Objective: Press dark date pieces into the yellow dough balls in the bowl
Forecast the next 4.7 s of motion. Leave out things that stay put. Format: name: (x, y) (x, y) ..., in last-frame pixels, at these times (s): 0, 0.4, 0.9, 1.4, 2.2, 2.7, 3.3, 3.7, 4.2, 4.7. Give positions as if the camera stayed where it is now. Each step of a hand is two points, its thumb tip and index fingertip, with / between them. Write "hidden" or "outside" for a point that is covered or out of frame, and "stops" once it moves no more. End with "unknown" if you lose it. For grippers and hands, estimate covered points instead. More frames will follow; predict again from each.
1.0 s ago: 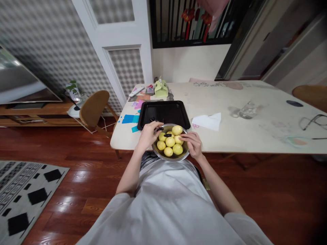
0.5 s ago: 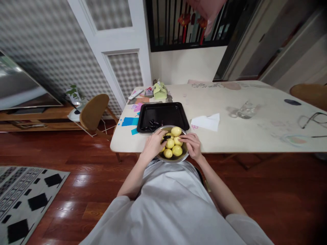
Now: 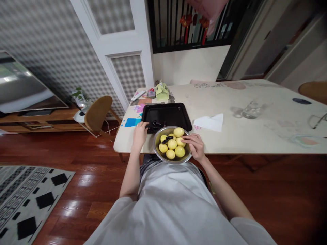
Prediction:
dark oblong date piece: hidden hidden (149, 127) (174, 135) (175, 138) stops
dark oblong date piece: hidden hidden hidden hidden hidden hidden (146, 128) (160, 132) (168, 143) (167, 141)
left hand: (147, 129)/(151, 125) (147, 129)/(149, 127) (150, 129)/(151, 127) (172, 137)/(178, 138) (153, 127)/(157, 125) (145, 129)/(147, 129) (148, 127)/(147, 127) (164, 134)/(163, 133) (167, 146)/(171, 148) (166, 145)/(168, 146)

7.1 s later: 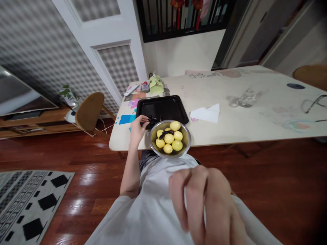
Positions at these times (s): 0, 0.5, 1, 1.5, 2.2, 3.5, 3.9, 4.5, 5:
dark oblong date piece: (148, 122) (164, 139) stops
dark oblong date piece: hidden hidden hidden (148, 120) (150, 127) (168, 144) stops
dark oblong date piece: hidden hidden hidden hidden hidden hidden (147, 119) (166, 131) (169, 137)
left hand: (149, 123)/(149, 121) (165, 139)/(167, 138) (160, 136)/(165, 135) (145, 122)/(150, 115) (155, 128)/(156, 126) (146, 120)/(149, 115) (148, 121)/(148, 119) (168, 133)/(166, 131) (176, 139)/(174, 138)

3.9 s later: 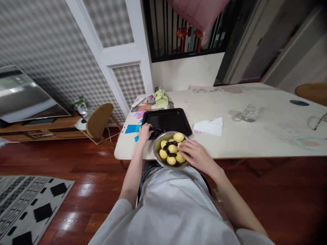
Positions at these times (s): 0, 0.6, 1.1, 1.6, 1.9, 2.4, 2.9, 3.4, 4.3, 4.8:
dark oblong date piece: (152, 129) (170, 142) (173, 148) (172, 143) (172, 143) (172, 143) hidden hidden hidden hidden
dark oblong date piece: hidden hidden hidden hidden hidden (158, 129) (171, 140) (177, 144) stops
left hand: (152, 131)/(153, 129) (172, 143)/(170, 142) (180, 151)/(178, 149) (161, 136)/(164, 137) (154, 131)/(160, 129) (156, 131)/(160, 129) (169, 142)/(174, 139) (176, 147)/(180, 144) (159, 130)/(168, 129) (160, 132)/(163, 130)
right hand: (180, 152)/(177, 153) (180, 149)/(175, 142) (181, 150)/(178, 150) (181, 149)/(177, 150) (181, 148)/(177, 149) (184, 148)/(178, 149) (184, 146)/(179, 147) (185, 146)/(182, 148) stops

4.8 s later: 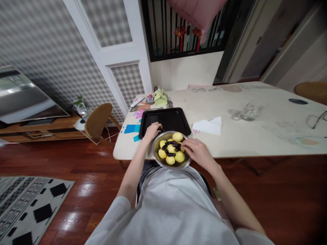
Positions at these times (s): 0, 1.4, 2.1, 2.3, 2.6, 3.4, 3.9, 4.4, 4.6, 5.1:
dark oblong date piece: (159, 129) (169, 143) (168, 145) stops
left hand: (160, 131)/(162, 130) (167, 143)/(171, 143) (167, 144)/(171, 144) (167, 144)/(171, 143) (165, 144)/(172, 144) (164, 145)/(173, 142) (165, 145)/(173, 142) (166, 144)/(172, 143) stops
right hand: (184, 146)/(181, 148) (179, 147)/(173, 145) (175, 150)/(168, 146) stops

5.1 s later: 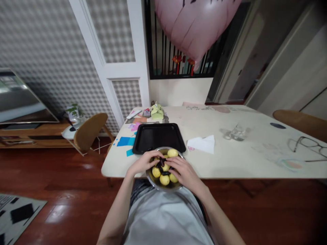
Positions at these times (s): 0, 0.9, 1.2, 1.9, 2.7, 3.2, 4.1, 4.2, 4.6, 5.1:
dark oblong date piece: hidden hidden hidden (150, 146) (159, 166) (160, 166) (160, 166) (160, 167) (160, 167) (159, 170)
left hand: (161, 161)/(165, 159) (163, 163)/(163, 160) (154, 151)/(156, 149) (151, 147)/(155, 146) (162, 170)/(161, 167) (163, 170)/(159, 166) (165, 171)/(159, 167) (165, 171)/(159, 167) (165, 172)/(159, 167) (164, 177)/(163, 175)
right hand: (169, 169)/(163, 163) (174, 165)/(169, 160) (176, 164)/(169, 160) (175, 165)/(168, 161) (178, 164)/(171, 160) (177, 165)/(170, 161) stops

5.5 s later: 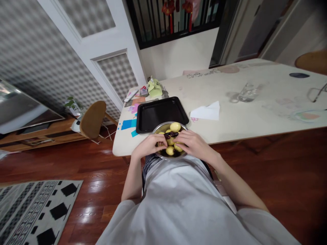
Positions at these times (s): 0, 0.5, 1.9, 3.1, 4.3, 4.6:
left hand: (168, 148)/(166, 149) (162, 151)/(164, 150) (164, 141)/(164, 140) (163, 140)/(165, 137) stops
right hand: (175, 144)/(172, 145) (174, 150)/(173, 152) (172, 143)/(171, 143) (168, 145)/(163, 146) stops

